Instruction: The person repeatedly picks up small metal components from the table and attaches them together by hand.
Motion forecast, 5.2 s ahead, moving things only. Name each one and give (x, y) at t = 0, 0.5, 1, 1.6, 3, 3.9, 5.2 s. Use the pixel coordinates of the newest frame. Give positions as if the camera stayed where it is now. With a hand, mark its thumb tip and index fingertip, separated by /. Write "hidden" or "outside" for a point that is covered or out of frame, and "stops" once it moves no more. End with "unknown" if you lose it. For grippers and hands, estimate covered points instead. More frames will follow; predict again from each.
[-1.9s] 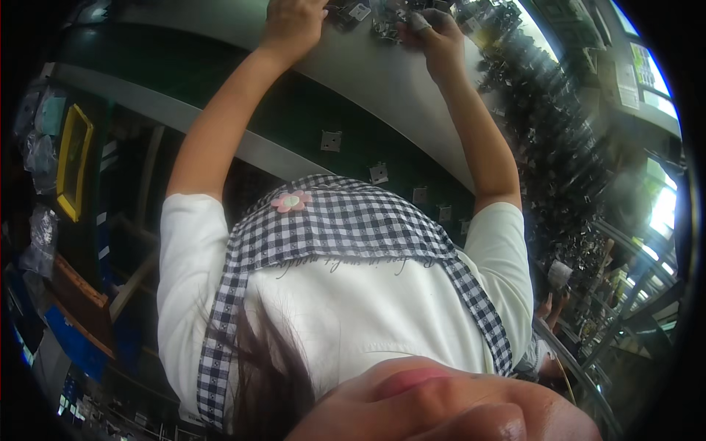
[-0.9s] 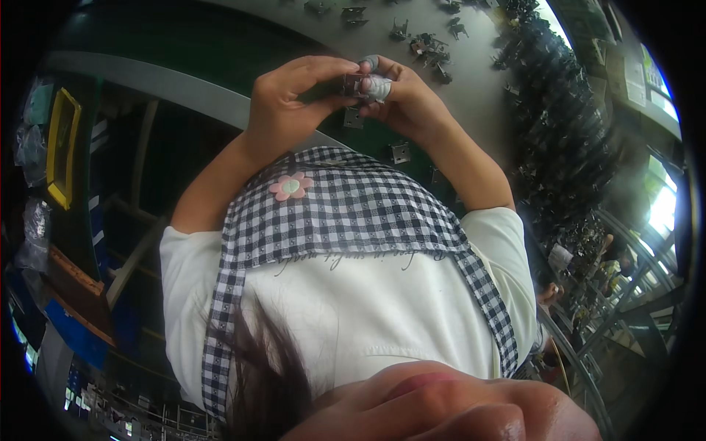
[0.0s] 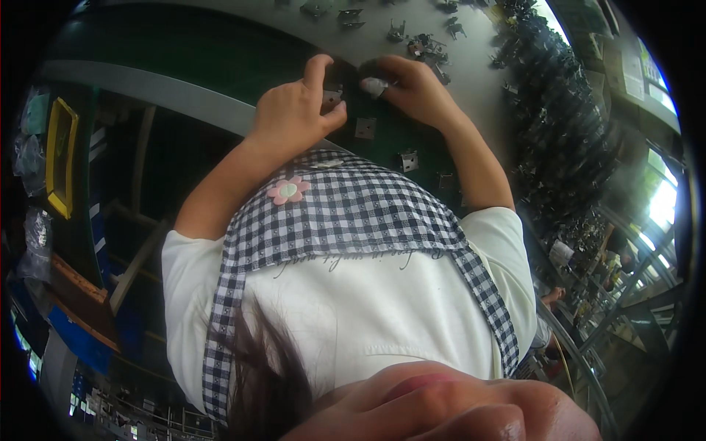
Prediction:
square metal bracket: (332, 99) hidden hidden hidden hidden (405, 148) (405, 148)
square metal bracket: hidden hidden hidden (335, 95) (353, 95) hidden (398, 137)
left hand: (339, 106)/(328, 65) (355, 90)/(362, 79) (370, 82)/(373, 57) (343, 105)/(341, 75) (356, 108)/(360, 63) (349, 84)/(352, 70) (340, 95)/(346, 68)
right hand: (376, 83)/(365, 71) (368, 115)/(361, 104) (373, 98)/(370, 92) (383, 94)/(384, 76) (365, 92)/(350, 89) (375, 100)/(366, 87) (374, 83)/(378, 74)

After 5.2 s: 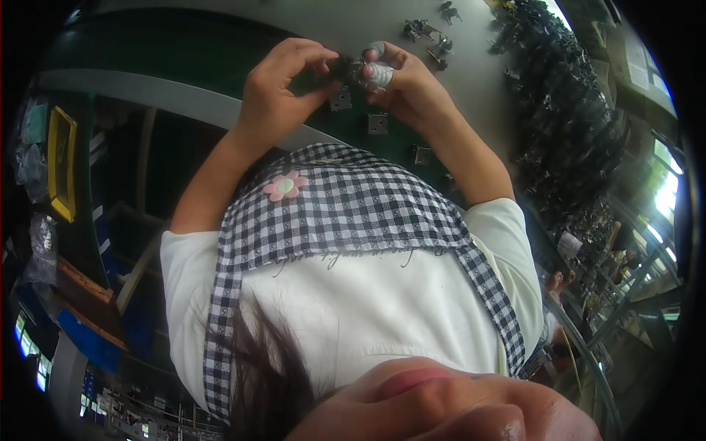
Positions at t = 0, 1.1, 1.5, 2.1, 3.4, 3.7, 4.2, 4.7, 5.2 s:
square metal bracket: (336, 68) (338, 89) (346, 80) hidden (342, 100) stops
square metal bracket: hidden hidden hidden hidden (316, 23) (353, 62) (354, 82) (356, 83) hidden
small metal clip mechanism: hidden hidden hidden (409, 81) (374, 81) (366, 64) hidden hidden hidden
left hand: (331, 84)/(335, 57) (330, 96)/(349, 68) (356, 103)/(360, 60) (341, 89)/(328, 68) (323, 33)/(320, 10) (347, 75)/(352, 48) (344, 84)/(365, 59) (360, 103)/(362, 64) (378, 81)/(375, 54)
right hand: (364, 70)/(369, 61) (341, 80)/(338, 62) (354, 76)/(332, 79) (420, 78)/(418, 68) (382, 74)/(379, 56) (376, 64)/(369, 48) (362, 75)/(361, 51) (368, 83)/(355, 78) (408, 77)/(413, 71)

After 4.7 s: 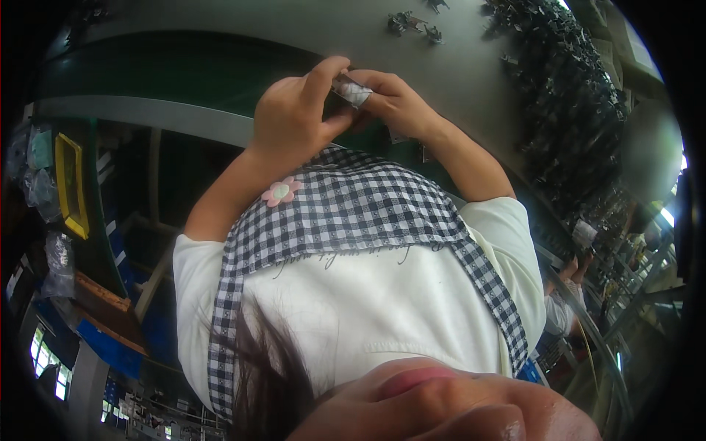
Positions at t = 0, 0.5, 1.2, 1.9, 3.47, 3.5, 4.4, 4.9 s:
square metal bracket: (341, 88) hidden hidden (384, 144) stops
left hand: (349, 107)/(344, 67) (363, 83)/(355, 56) (332, 85)/(329, 63) (348, 67)/(356, 39) (324, 99)/(327, 68) (322, 96)/(326, 67) (322, 97)/(296, 67) (341, 86)/(340, 60)
right hand: (355, 85)/(343, 81) (394, 75)/(398, 68) (340, 68)/(330, 63) (370, 63)/(365, 60) (334, 80)/(340, 63) (336, 76)/(342, 57) (429, 24)/(439, 17) (373, 80)/(373, 63)

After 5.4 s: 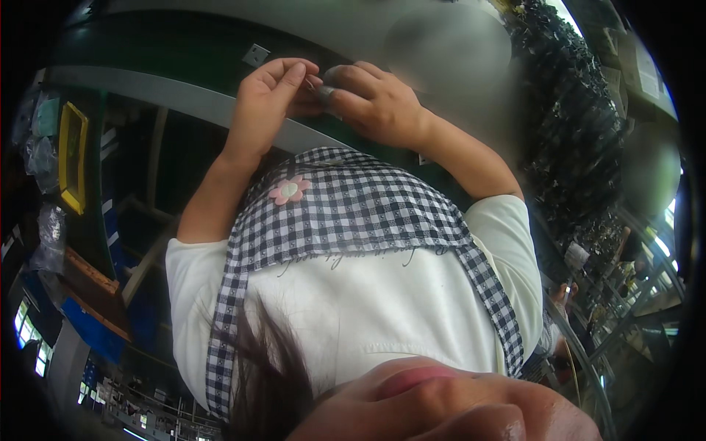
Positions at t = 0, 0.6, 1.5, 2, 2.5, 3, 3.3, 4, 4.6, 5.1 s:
square metal bracket: (256, 55) (256, 55) (331, 84) (331, 86) (310, 104) (325, 81) (340, 75) (354, 87) (372, 92) (367, 102)
small metal clip mechanism: (314, 87) (326, 105) (349, 83) (347, 80) (366, 91) (357, 70) (364, 78) hidden hidden hidden
left hand: (313, 73)/(321, 68) (318, 114)/(331, 91) (335, 98)/(337, 70) (336, 99)/(334, 71) (337, 107)/(316, 67) (349, 94)/(342, 56) (334, 82)/(339, 56) (343, 94)/(360, 66) (374, 107)/(378, 63) (385, 93)/(395, 69)
right hand: (341, 104)/(329, 95) (327, 109)/(327, 99) (350, 83)/(346, 67) (350, 78)/(345, 63) (370, 98)/(382, 60) (361, 83)/(375, 47) (364, 80)/(374, 54) (356, 82)/(352, 60) (389, 85)/(380, 76) (400, 82)/(378, 67)

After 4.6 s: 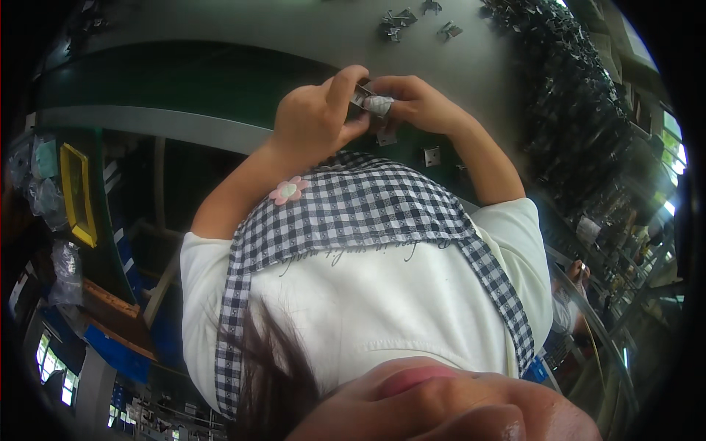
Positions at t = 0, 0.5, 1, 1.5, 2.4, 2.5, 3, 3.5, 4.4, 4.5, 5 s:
square metal bracket: (360, 97) (368, 117) (377, 144) stops
square metal bracket: hidden hidden hidden hidden (343, 82) (340, 85) (342, 89) (336, 100) (323, 126) stops
left hand: (365, 111)/(363, 67) (374, 96)/(380, 72) (341, 79)/(342, 57) outside (335, 87)/(338, 65) (333, 89)/(339, 65) (353, 101)/(340, 58) (377, 106)/(377, 77) (381, 64)/(392, 37) outside (327, 9)/outside
right hand: (378, 86)/(369, 78) (387, 84)/(363, 71) (351, 90)/(343, 81) (354, 85)/(352, 66) (354, 73)/(352, 51) (346, 77)/(341, 57) (373, 71)/(354, 58) (391, 92)/(382, 82) (427, 63)/(423, 55) (484, 26)/(482, 22) outside

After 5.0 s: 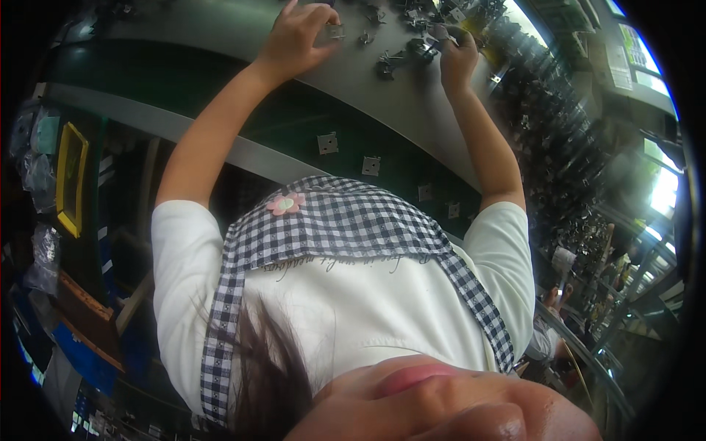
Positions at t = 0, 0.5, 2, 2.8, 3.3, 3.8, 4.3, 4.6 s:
square metal bracket: (334, 32) (314, 90) (304, 119) (307, 127) (309, 134) stops
square metal bracket: hidden (300, 42) (300, 42) (300, 42) (304, 66) (309, 92) (323, 108) (316, 112)
small metal clip mechanism: hidden hidden hidden (337, 107) (342, 106) (344, 91) hidden hidden
left hand: (333, 44)/(335, 27) (321, 99)/(319, 76) (311, 126)/(296, 96) (335, 119)/(334, 90) (303, 54)/(294, 43) (314, 97)/(311, 71) (324, 115)/(331, 87) (313, 112)/(327, 87)
right hand: (444, 30)/(447, 30) (353, 91)/(355, 71) (359, 72)/(368, 61) (347, 100)/(338, 99) (354, 104)/(350, 92) (344, 92)/(344, 76) (337, 101)/(336, 82) (325, 101)/(322, 83)

